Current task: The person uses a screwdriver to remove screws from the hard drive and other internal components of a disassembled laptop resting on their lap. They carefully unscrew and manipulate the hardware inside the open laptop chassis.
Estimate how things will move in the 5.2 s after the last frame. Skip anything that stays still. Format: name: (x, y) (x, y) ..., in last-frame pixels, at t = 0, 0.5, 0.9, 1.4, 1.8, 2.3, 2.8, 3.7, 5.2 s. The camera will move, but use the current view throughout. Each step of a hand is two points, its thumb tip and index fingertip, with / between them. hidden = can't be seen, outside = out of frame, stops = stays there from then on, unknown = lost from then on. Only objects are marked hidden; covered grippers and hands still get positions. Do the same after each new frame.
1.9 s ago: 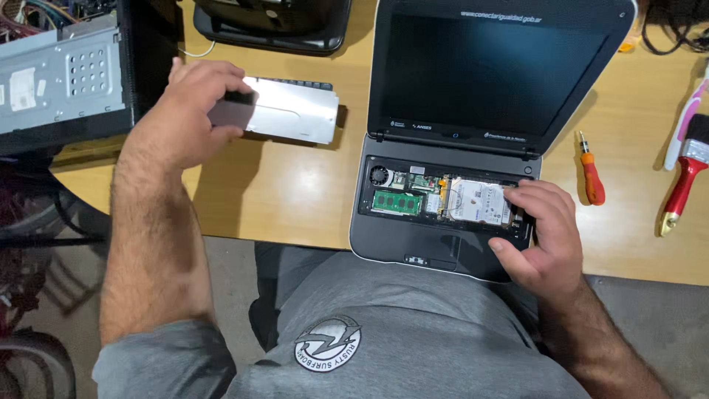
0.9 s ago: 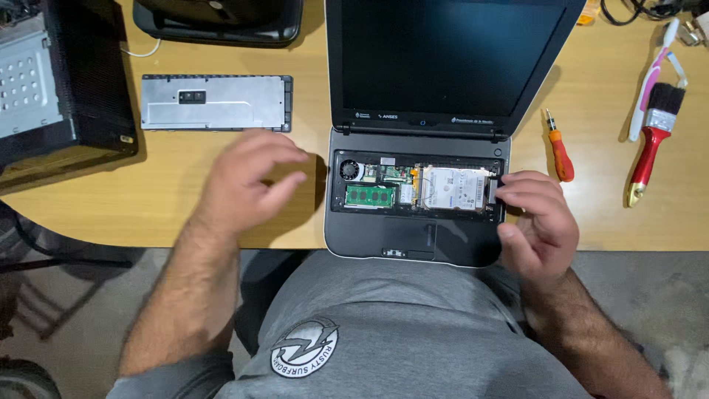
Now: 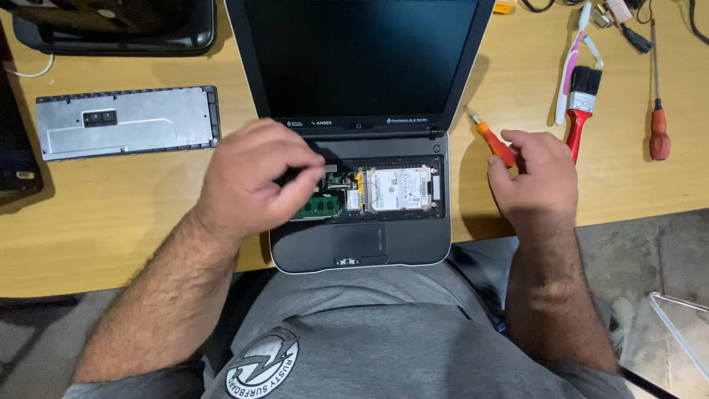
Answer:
orange-red screwdriver with yellow collar: (495, 143) (553, 124) hidden hidden hidden hidden hidden (450, 224) (517, 164)
small round metal tin: hidden hidden hidden hidden (486, 59) (437, 174) (330, 230) (249, 99) (487, 122)
left hand: (321, 167)/(323, 167) (243, 81)/(239, 44) (233, 96)/(263, 92) (235, 102)/(269, 93) (239, 95)/(258, 80) (342, 203)/(334, 175) (347, 264)/(334, 230) (246, 131)/(234, 111) (317, 149)/(308, 148)
right hand: (498, 158)/(505, 135) (586, 105)/(583, 103) (458, 56)/(446, 42) (447, 60)/(438, 56) (485, 77)/(480, 84) (471, 190)/(447, 196) (361, 238)/(361, 230) (421, 229)/(427, 217) (491, 154)/(493, 147)

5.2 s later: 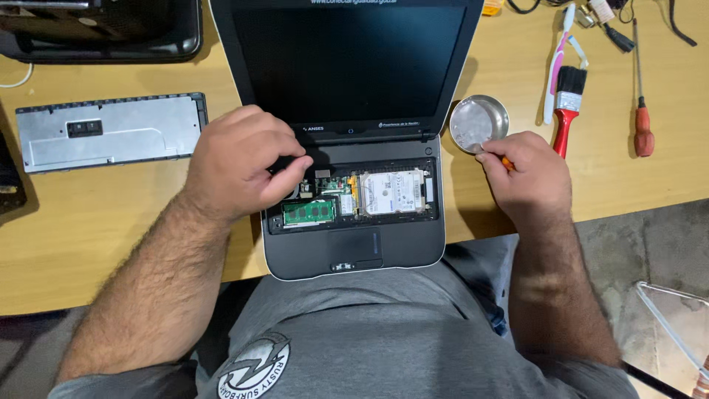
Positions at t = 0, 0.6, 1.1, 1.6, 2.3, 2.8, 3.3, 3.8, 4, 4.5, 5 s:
orange-red screwdriver with yellow collar: (508, 164) (557, 191) (483, 228) (474, 224) (452, 216) (453, 220) (450, 213) (449, 215) (454, 216) stops
left hand: (311, 156)/(301, 155) (311, 155)/(303, 156) (300, 145)/(290, 151) (302, 146)/(292, 150) (318, 156)/(308, 163) (325, 162)/(316, 166) stops
right hand: (483, 155)/(484, 147) (540, 184)/(555, 176) (485, 245)/(505, 220) (472, 236)/(499, 214) (467, 234)/(457, 211) (448, 237)/(459, 219) (487, 220)/(480, 219) (482, 224)/(464, 217) (460, 236)/(467, 220) (457, 233)/(465, 223) (455, 237)/(466, 228)

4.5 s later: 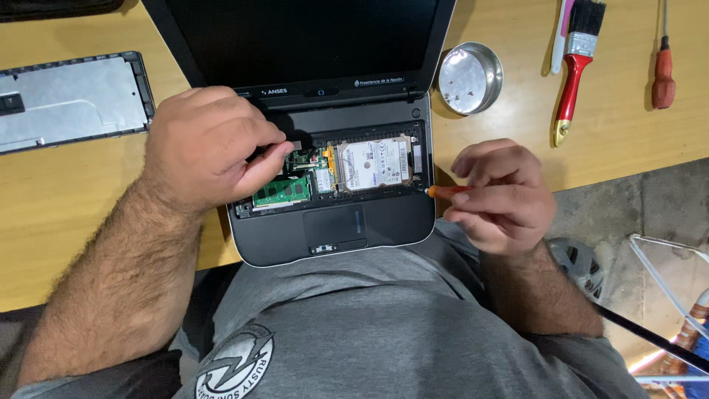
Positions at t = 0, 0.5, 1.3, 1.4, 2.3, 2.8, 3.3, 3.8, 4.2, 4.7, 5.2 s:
orange-red screwdriver with yellow collar: (446, 193) (445, 194) (444, 192) (445, 193) (444, 192) (448, 191) (440, 192) (442, 192) (445, 192) (470, 198) (444, 191)
left hand: (291, 137)/(284, 139) (290, 136)/(283, 137) (289, 138)/(284, 135) (292, 137)/(284, 138) (297, 146)/(295, 145) (383, 184)/(392, 168) (370, 171)/(368, 165) (368, 175)/(367, 167) (371, 176)/(364, 171) (371, 182)/(370, 172) (382, 198)/(384, 181)
right hand: (446, 211)/(456, 200) (445, 215)/(457, 205) (479, 198)/(453, 198) (458, 229)/(454, 197) (480, 199)/(458, 193) (471, 199)/(454, 191) (443, 223)/(454, 197) (446, 210)/(451, 189) (459, 211)/(460, 190) (492, 206)/(502, 199) (477, 207)/(502, 201)

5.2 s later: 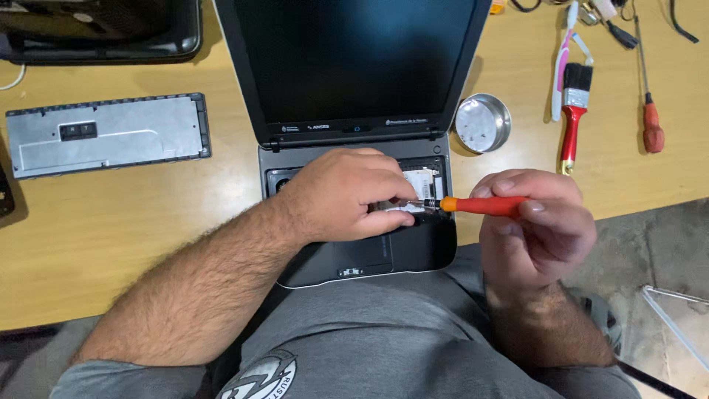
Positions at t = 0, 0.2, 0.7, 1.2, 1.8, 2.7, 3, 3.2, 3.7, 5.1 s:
orange-red screwdriver with yellow collar: (476, 205) (470, 203) (443, 213) (434, 213) (512, 161) (459, 222) (415, 217) (391, 216) (397, 214) hidden
left hand: (412, 221)/(413, 205) (407, 203)/(405, 203) (414, 222)/(405, 211) (407, 207)/(393, 203) (396, 178)/(381, 181) (354, 170)/(358, 170) (353, 172)/(364, 169) (354, 172)/(363, 171) (345, 157)/(356, 156) (348, 171)/(356, 173)
right hand: (507, 218)/(531, 212) (500, 214)/(521, 208) (403, 227)/(406, 207) (404, 215)/(404, 213) (478, 165)/(474, 163) (459, 233)/(493, 229) (424, 233)/(445, 210) (393, 225)/(401, 206) (409, 224)/(420, 204) (362, 245)/(346, 242)

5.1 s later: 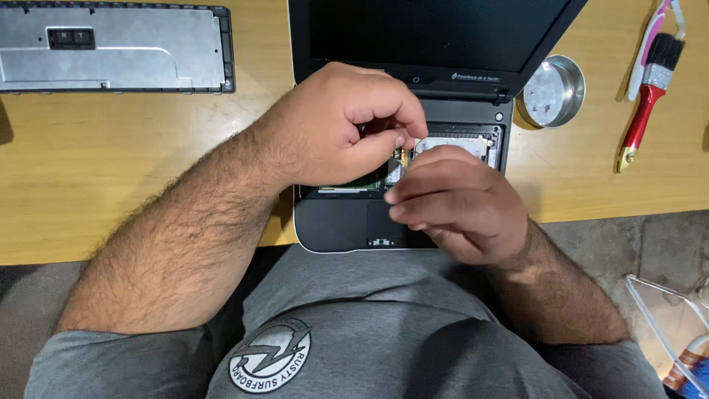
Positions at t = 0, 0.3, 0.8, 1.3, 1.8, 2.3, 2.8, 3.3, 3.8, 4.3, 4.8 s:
orange-red screwdriver with yellow collar: hidden (400, 190) (401, 190) (402, 191) (413, 190) (410, 191) (408, 190) (407, 190) (408, 193) (414, 188) (435, 175)
left hand: (407, 133)/(417, 137) (388, 141)/(410, 148) (410, 212)/(405, 189) (363, 134)/(390, 140) (366, 122)/(399, 131) (369, 129)/(399, 135) (377, 144)/(405, 151) (398, 201)/(395, 195) (402, 220)/(402, 182) (377, 126)/(402, 133) (419, 188)/(412, 170)
right hand: (415, 222)/(396, 216) (439, 194)/(401, 197) (423, 214)/(402, 196) (435, 182)/(411, 190) (424, 192)/(426, 175) (420, 196)/(420, 182) (427, 188)/(418, 179) (430, 186)/(417, 184) (407, 207)/(411, 200) (423, 192)/(427, 179) (441, 186)/(452, 171)

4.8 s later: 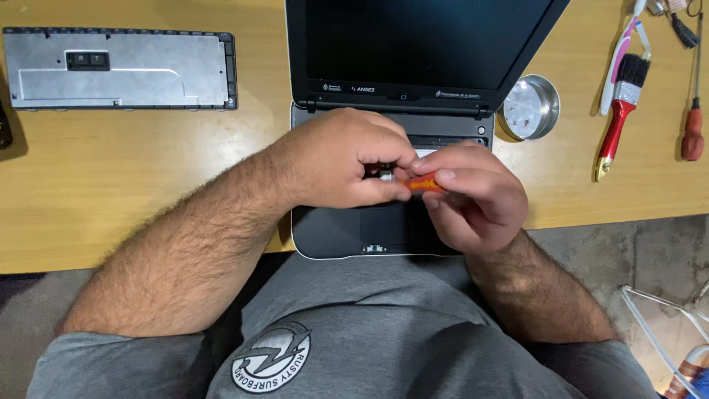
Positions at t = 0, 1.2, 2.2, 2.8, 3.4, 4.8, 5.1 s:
orange-red screwdriver with yellow collar: (424, 183) (386, 115) (436, 201) (570, 166) (528, 145) (512, 137) (519, 137)
left hand: (410, 195)/(403, 178) (401, 135)/(404, 123) (416, 204)/(441, 202) (420, 204)/(424, 188) (403, 203)/(409, 188) stops
right hand: (430, 192)/(439, 178) (430, 162)/(430, 155) (468, 261)/(483, 209) (588, 179)/(609, 160) (524, 158)/(562, 131) (514, 153)/(526, 136) (536, 161)/(531, 146)

